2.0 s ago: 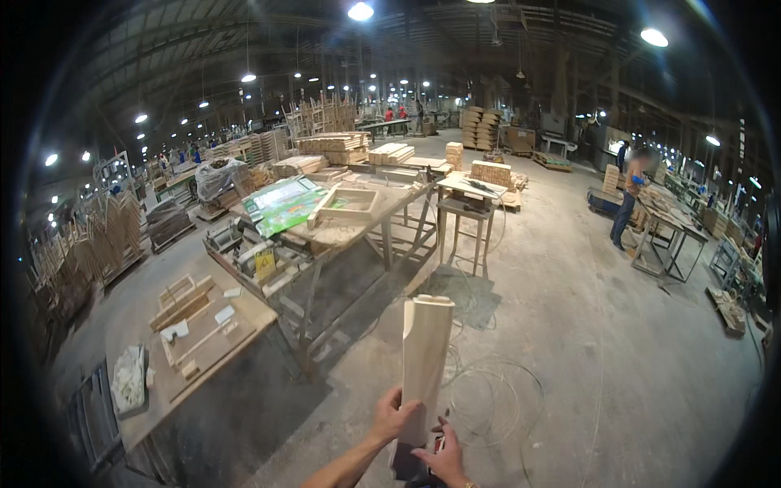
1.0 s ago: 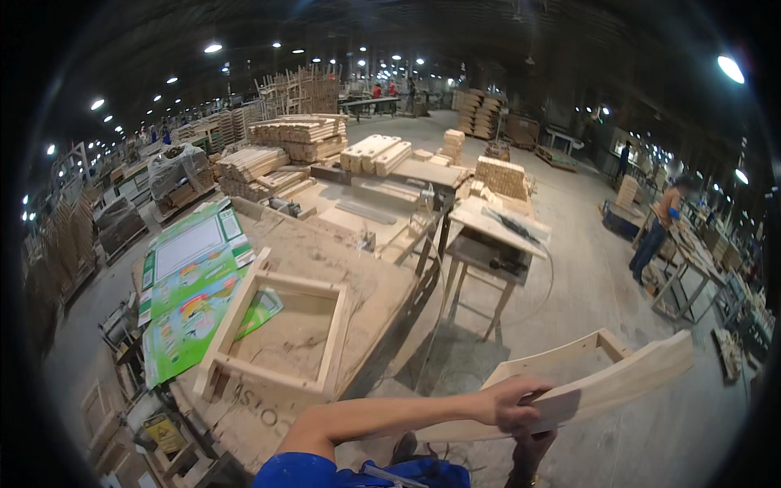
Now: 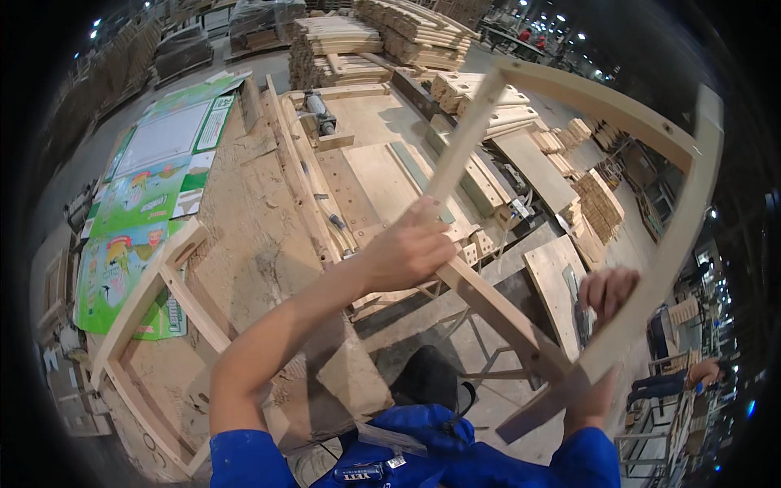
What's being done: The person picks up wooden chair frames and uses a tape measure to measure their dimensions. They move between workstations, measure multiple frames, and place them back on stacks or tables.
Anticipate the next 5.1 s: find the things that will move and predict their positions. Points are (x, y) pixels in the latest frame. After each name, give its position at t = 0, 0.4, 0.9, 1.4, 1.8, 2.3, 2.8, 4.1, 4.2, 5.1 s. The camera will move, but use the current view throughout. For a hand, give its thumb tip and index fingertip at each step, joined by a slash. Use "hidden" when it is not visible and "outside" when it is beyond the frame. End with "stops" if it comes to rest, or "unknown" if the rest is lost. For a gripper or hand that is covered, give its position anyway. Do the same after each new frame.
wooden chair frame: (576, 226) (427, 164) (397, 176) (384, 182) (381, 195) (378, 198) (384, 203) (381, 211) (382, 211) (380, 203)
left hand: (444, 260)/(448, 252) (420, 229)/(409, 216) (412, 212)/(399, 207) (403, 213)/(391, 210) (398, 229)/(386, 228) (376, 182)/(365, 182) (350, 189)/(341, 165) (349, 188)/(350, 181) (353, 187)/(354, 182) (403, 204)/(385, 226)
right hand: (634, 335)/(622, 286) (502, 176)/(493, 152) (453, 171)/(441, 156) (441, 171)/(426, 154) (437, 191)/(432, 168) (436, 189)/(434, 166) (437, 188)/(438, 167) (436, 188)/(439, 170) (436, 188)/(438, 170) (435, 189)/(435, 175)

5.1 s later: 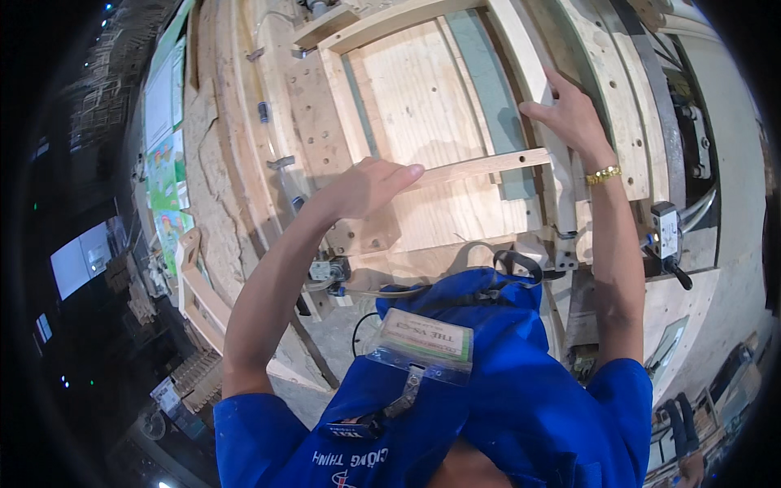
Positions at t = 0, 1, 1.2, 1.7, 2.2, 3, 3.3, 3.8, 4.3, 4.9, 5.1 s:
wooden chair frame: (442, 98) (446, 96) (449, 88) (432, 130) stops
yellow tape measure: hidden hidden hidden hidden (492, 225) (440, 145) (451, 113) (529, 230) (509, 279) (469, 247) (415, 247)
left hand: (418, 166)/(403, 181) (411, 192)/(408, 177) (416, 187)/(409, 175) (417, 253)/(409, 236) (500, 235)/(499, 223) (295, 88)/(298, 84) (357, 53)/(377, 35) (541, 255)/(556, 232) (506, 285)/(498, 295) (463, 246)/(448, 255) (471, 244)/(453, 253)
right hand: (527, 107)/(544, 68) (524, 105)/(542, 74) (539, 97)/(547, 71) (537, 140)/(546, 94) (513, 239)/(491, 169) (531, 205)/(525, 179) (483, 182)/(479, 159) (491, 233)/(488, 222) (620, 304)/(620, 286) (588, 275)/(584, 276) (597, 282)/(592, 283)

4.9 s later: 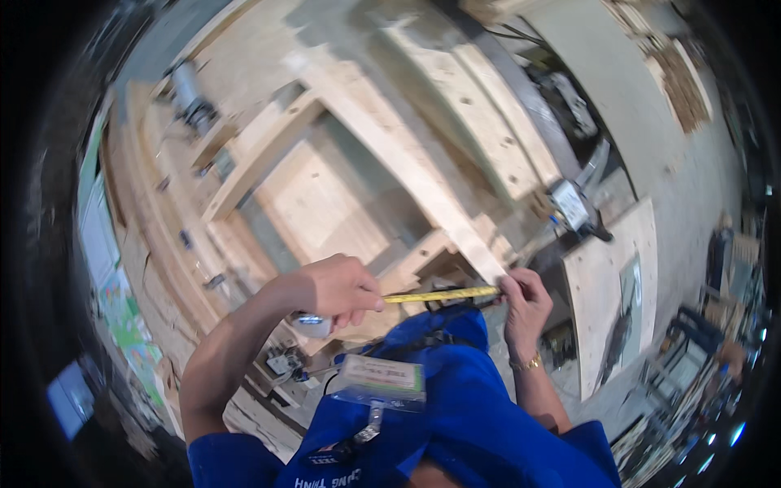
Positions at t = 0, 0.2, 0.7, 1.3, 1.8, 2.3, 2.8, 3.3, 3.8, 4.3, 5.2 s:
yellow tape measure: (388, 300) (346, 316) (375, 317) (255, 226) (272, 215) (276, 212) (277, 210) (272, 211) (215, 310) (350, 298) (361, 305)
left hand: (379, 303)/(371, 314) (384, 298)/(374, 311) (392, 296)/(385, 310) (209, 232)/(213, 235) (209, 223)/(214, 230) (207, 223)/(214, 227) (208, 220)/(216, 226) (210, 221)/(214, 227) (169, 374)/(175, 377) (324, 357)/(340, 354) (320, 372)/(325, 351)
right hand: (509, 276)/(506, 278) (520, 278)/(517, 280) (533, 271)/(528, 275) (542, 264)/(537, 266) (542, 290)/(545, 280) (544, 283)/(547, 284) (540, 281)/(543, 284) (542, 277)/(543, 283) (525, 82)/(518, 82) (303, 36)/(304, 40) (296, 37)/(305, 29)

